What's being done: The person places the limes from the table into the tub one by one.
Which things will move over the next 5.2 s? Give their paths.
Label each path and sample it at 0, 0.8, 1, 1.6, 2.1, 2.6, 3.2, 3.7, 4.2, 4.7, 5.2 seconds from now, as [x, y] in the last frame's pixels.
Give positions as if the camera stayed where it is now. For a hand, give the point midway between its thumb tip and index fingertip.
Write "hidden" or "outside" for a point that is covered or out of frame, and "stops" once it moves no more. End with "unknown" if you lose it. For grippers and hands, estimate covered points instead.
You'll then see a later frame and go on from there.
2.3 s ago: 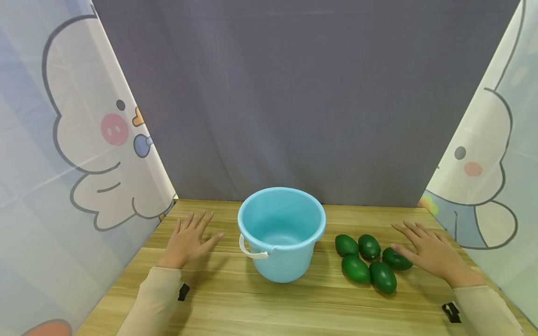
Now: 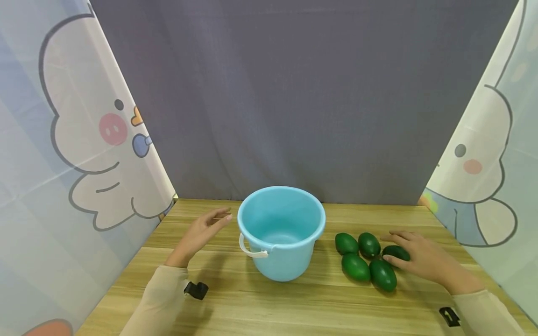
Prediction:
green lime: [383, 275] [383, 275] [383, 275] [383, 275] [383, 275] [384, 274] [384, 273] [384, 272] [385, 268] [385, 264] [382, 258]
left hand: [227, 215] [233, 213] [235, 213] [239, 213] stops
right hand: [387, 253] [389, 263] [388, 265] [382, 273] [380, 278] [379, 278] [380, 279] [380, 279] [381, 275] [381, 269] [378, 262]

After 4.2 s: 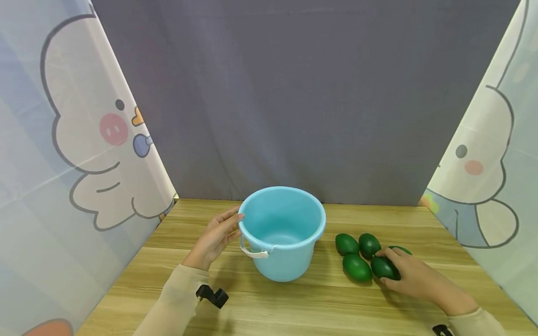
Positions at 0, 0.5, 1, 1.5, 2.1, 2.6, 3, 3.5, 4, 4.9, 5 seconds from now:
green lime: [386, 269] [386, 264] [382, 259] [380, 254] [377, 249] [375, 244] [371, 240] [367, 234] [364, 228] [358, 221] [357, 220]
right hand: [382, 275] [381, 270] [379, 263] [377, 257] [375, 251] [374, 246] [371, 242] [366, 237] [363, 232] [355, 223] [355, 223]

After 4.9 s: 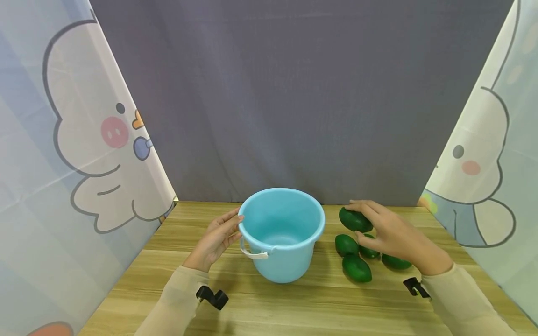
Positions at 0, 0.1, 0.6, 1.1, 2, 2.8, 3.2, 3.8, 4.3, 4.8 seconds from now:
green lime: [356, 220] [356, 219] [353, 217] [347, 214] [334, 210] [325, 209] [320, 208] [311, 208] [307, 208] [271, 238]
right hand: [354, 223] [354, 222] [353, 221] [345, 217] [331, 214] [321, 213] [315, 213] [307, 212] [303, 214] [302, 214]

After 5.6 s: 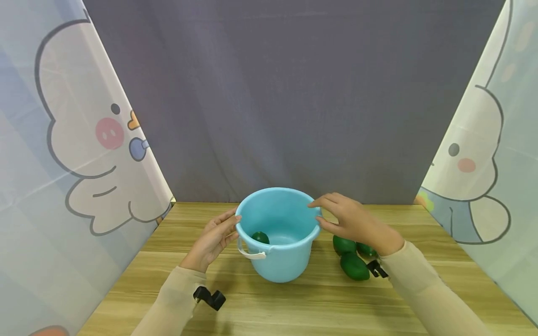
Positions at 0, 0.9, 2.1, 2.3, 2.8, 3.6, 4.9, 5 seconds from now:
right hand: [314, 217] [329, 218] [343, 231] [343, 238] [347, 250] [349, 267] [349, 276] [350, 276]

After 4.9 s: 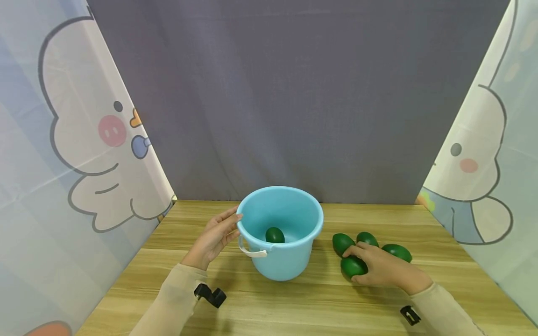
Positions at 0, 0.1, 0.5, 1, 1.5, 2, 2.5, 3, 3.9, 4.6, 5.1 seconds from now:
green lime: [354, 269] [354, 269] [355, 266] [355, 258] [358, 248] [356, 243] [353, 236] [352, 229] [349, 218] [347, 211] [341, 207]
right hand: [350, 275] [350, 275] [350, 271] [351, 263] [355, 253] [354, 247] [350, 240] [349, 234] [348, 223] [344, 214] [338, 211]

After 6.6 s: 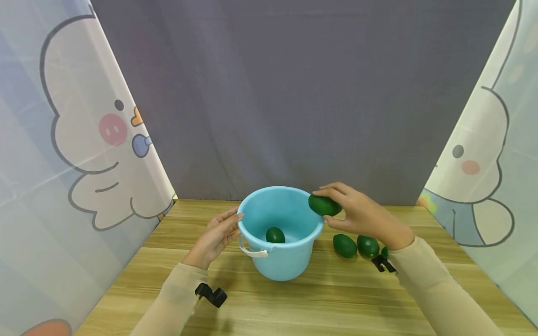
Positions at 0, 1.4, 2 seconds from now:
green lime: [325, 204] [305, 204] [302, 205]
right hand: [322, 210] [301, 208] [296, 211]

